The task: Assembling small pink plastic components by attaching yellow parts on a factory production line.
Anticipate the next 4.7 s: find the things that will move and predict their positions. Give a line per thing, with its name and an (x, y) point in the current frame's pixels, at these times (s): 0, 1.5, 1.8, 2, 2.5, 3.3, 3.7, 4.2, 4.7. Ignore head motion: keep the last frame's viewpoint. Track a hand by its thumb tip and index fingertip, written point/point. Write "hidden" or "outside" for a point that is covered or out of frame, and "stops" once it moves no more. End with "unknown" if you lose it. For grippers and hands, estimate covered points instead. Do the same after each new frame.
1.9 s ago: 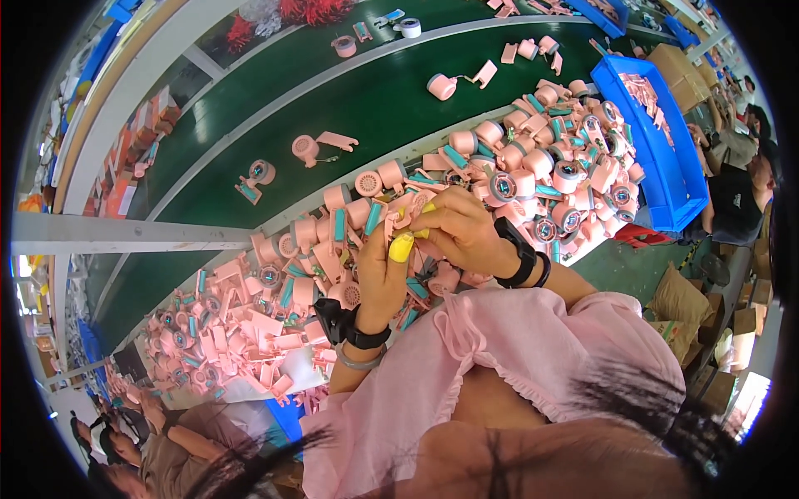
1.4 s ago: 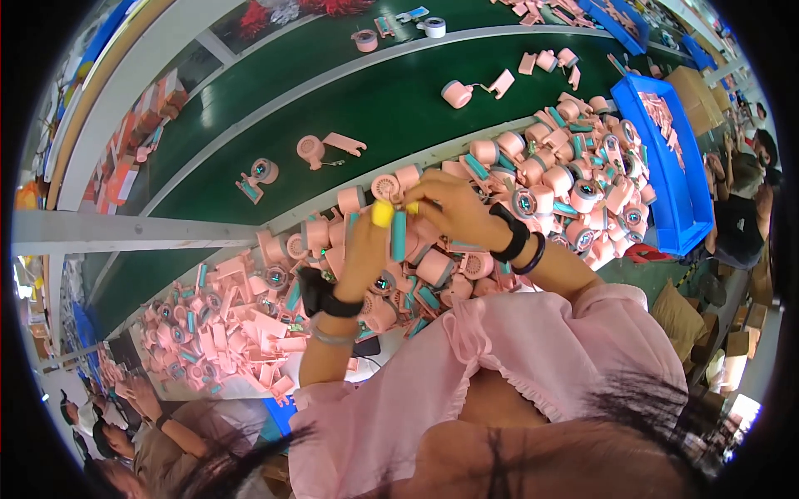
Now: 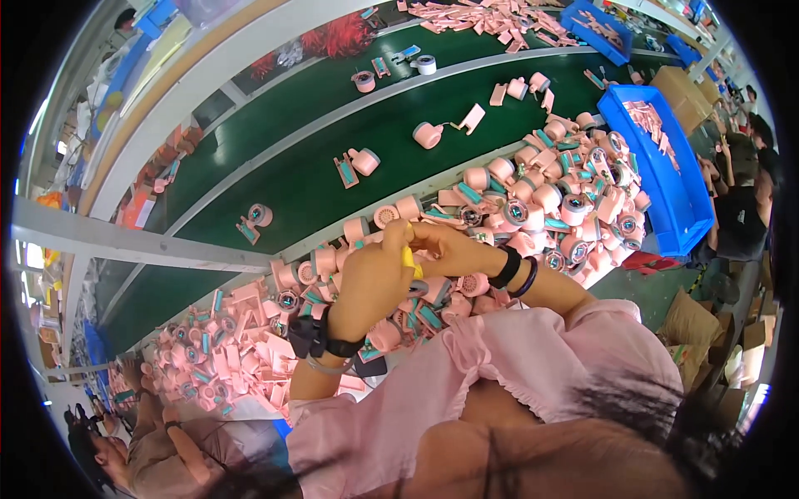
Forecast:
pink mini fan assembly: (402, 249) (413, 285) (415, 277) (415, 267) (418, 268) (420, 273) stops
left hand: (404, 256)/(401, 228) (393, 265)/(406, 254) (405, 271)/(411, 248) (410, 279)/(411, 246) (417, 286)/(413, 251) (421, 287)/(420, 258) stops
right hand: (409, 271)/(397, 251) (434, 262)/(431, 252) (436, 261)/(432, 254) (438, 265)/(433, 260) (439, 270)/(433, 265) stops

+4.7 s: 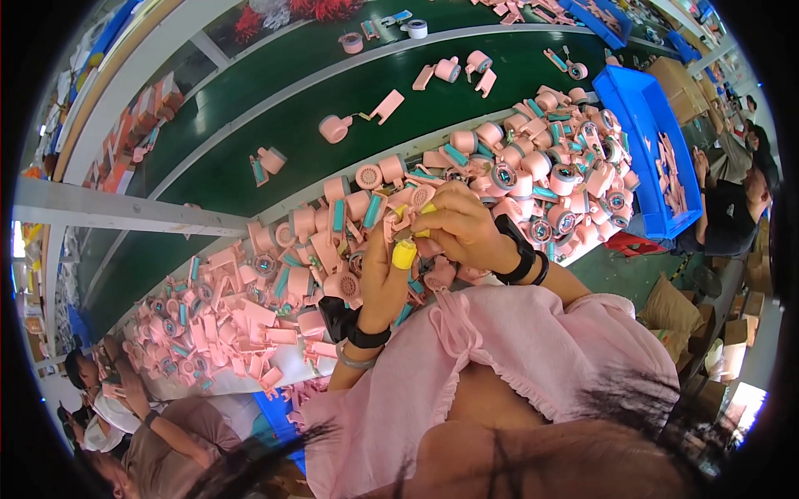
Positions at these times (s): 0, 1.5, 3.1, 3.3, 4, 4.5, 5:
pink mini fan assembly: (403, 227) (375, 214) (225, 171) stops
pink mini fan assembly: (347, 124) (347, 124) (328, 181) (366, 205) (386, 220) (399, 212) (403, 207)
left hand: (409, 242)/(404, 212) (383, 226)/(385, 207) (350, 188)/(322, 160) (375, 216)/(366, 186) (378, 219)/(383, 199) (386, 226)/(389, 199) (398, 232)/(396, 198)
right hand: (426, 232)/(416, 226) (406, 225)/(398, 217) (344, 170)/(346, 165) (384, 203)/(378, 201) (420, 211)/(413, 200) (418, 213)/(414, 205) (419, 215)/(414, 209)

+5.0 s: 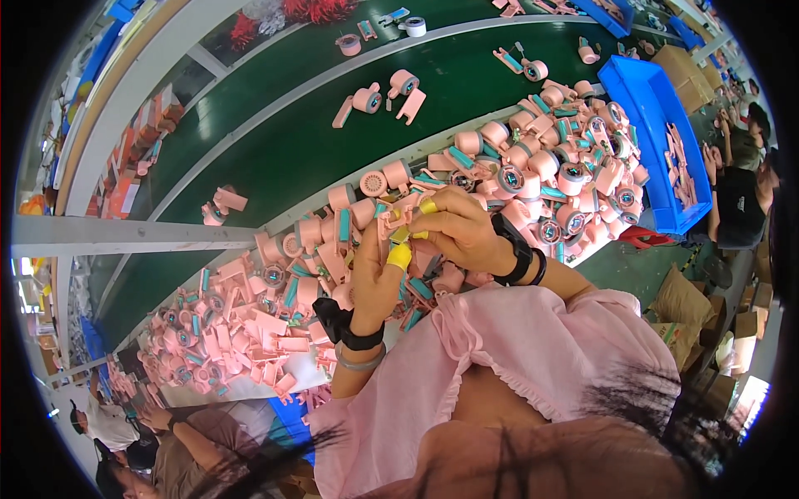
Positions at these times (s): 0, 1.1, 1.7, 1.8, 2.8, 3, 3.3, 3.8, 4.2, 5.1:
pink mini fan assembly: (401, 233) (408, 232) (399, 234) (384, 216) (241, 187) stops
pink mini fan assembly: (361, 102) (361, 102) (361, 102) (361, 102) (323, 127) (318, 140) (328, 143) (331, 157) (318, 175) (403, 237)
left hand: (401, 246)/(398, 211) (405, 237)/(411, 232) (377, 218)/(389, 215) (356, 204)/(369, 198) (322, 185)/(316, 169) (318, 170)/(301, 152) (317, 156)/(301, 136) (316, 147)/(305, 145) (304, 172)/(315, 162) (404, 244)/(397, 204)
right hand: (422, 229)/(415, 225) (428, 237)/(419, 229) (422, 220)/(410, 210) (420, 208)/(408, 197) (326, 134)/(325, 122) (341, 159)/(340, 153) (337, 148)/(332, 138) (332, 158)/(333, 147) (350, 162)/(335, 154) (425, 224)/(419, 219)

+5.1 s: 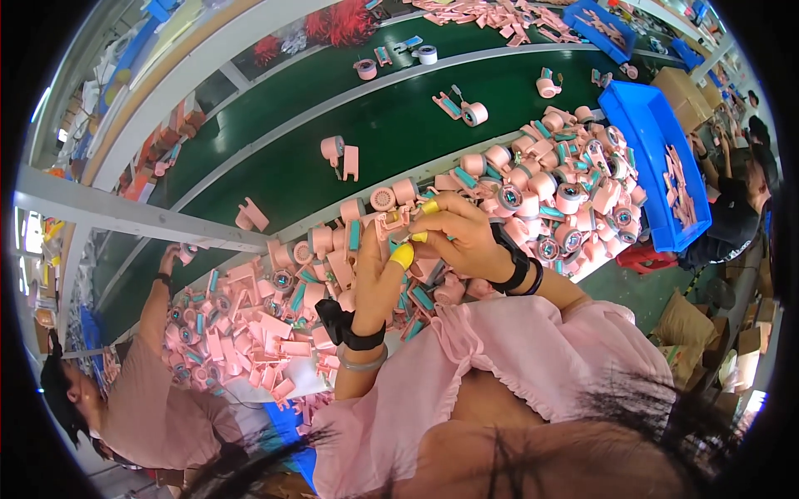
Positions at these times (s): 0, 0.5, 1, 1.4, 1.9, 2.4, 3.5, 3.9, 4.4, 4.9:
pink mini fan assembly: (399, 237) (398, 241) (403, 239) (401, 243) (385, 224) (357, 151) (325, 162) stops
pink mini fan assembly: (338, 153) (338, 153) (338, 153) (338, 153) (338, 153) (305, 177) (383, 231) (403, 259) (402, 249) (401, 238)
left hand: (403, 250)/(398, 214) (410, 258)/(405, 219) (414, 253)/(410, 224) (410, 250)/(409, 226) (365, 216)/(372, 205) (303, 212)/(302, 202) (373, 217)/(359, 185) (401, 258)/(387, 223) (381, 236)/(393, 226) (400, 256)/(398, 226)
right hand: (422, 233)/(416, 226) (421, 242)/(415, 233) (429, 237)/(419, 232) (428, 241)/(419, 236) (401, 205)/(394, 198) (375, 152)/(368, 148) (404, 234)/(388, 236) (429, 252)/(414, 260) (422, 231)/(420, 220) (431, 239)/(422, 233)

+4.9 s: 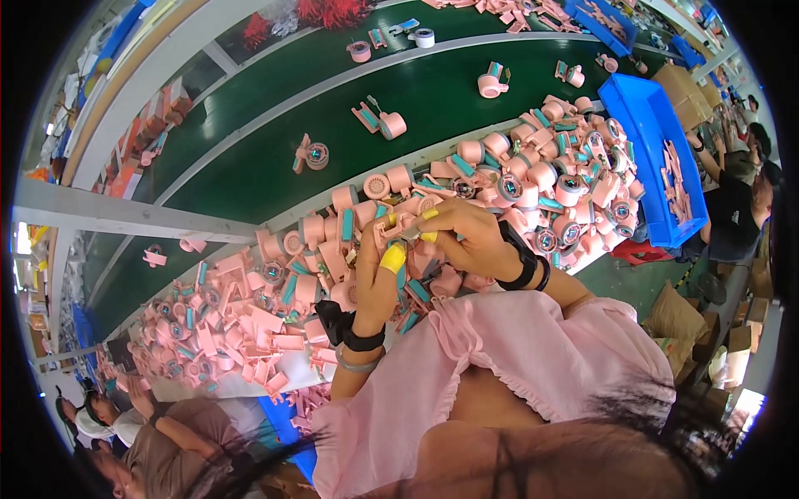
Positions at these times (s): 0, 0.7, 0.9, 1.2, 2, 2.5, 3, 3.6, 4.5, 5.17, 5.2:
pink mini fan assembly: (399, 232) (409, 235) (409, 236) (410, 236) (412, 240) (401, 234) (379, 129) (356, 152) stops
pink mini fan assembly: (383, 122) (383, 122) (383, 122) (383, 122) (383, 122) (383, 122) (330, 141) (345, 124) (431, 242) stops
left hand: (397, 249)/(395, 218) (411, 264)/(405, 219) (412, 266)/(409, 220) (412, 268)/(410, 224) (412, 250)/(411, 228) (382, 222)/(383, 211) (326, 148)/(324, 144) (336, 139)/(342, 141) (400, 204)/(406, 187) (424, 252)/(407, 205) (425, 253)/(409, 205)
right hand: (430, 233)/(422, 226) (430, 245)/(425, 238) (430, 243)/(425, 238) (431, 244)/(424, 241) (430, 250)/(423, 243) (413, 214)/(407, 210) (391, 125)/(385, 121) (397, 161)/(383, 148) (425, 228)/(415, 210) (439, 202)/(422, 196) (437, 205)/(419, 198)

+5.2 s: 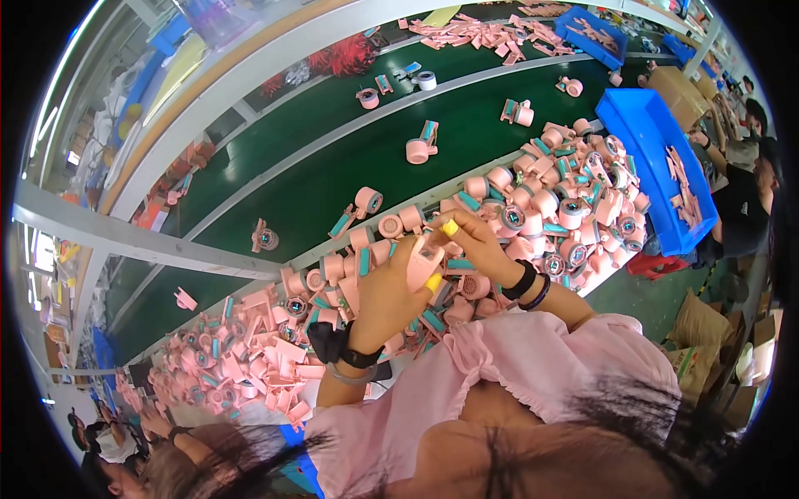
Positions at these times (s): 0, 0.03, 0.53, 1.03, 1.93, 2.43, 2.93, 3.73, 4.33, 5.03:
pink mini fan assembly: (426, 259) (426, 261) (417, 265) (407, 260) (408, 252) stops
left hand: (432, 280)/(415, 238) (434, 280)/(416, 238) (426, 283)/(409, 233) (393, 254)/(402, 236) (415, 279)/(413, 241) (419, 282)/(415, 240) (417, 286)/(414, 244) (419, 287)/(418, 246) (417, 289)/(416, 249) (422, 277)/(418, 252)
right hand: (444, 234)/(429, 230) (442, 237)/(426, 232) (446, 278)/(430, 277) (442, 248)/(433, 240) (438, 259)/(432, 254) (435, 263)/(430, 257) (435, 264)/(429, 260) stops

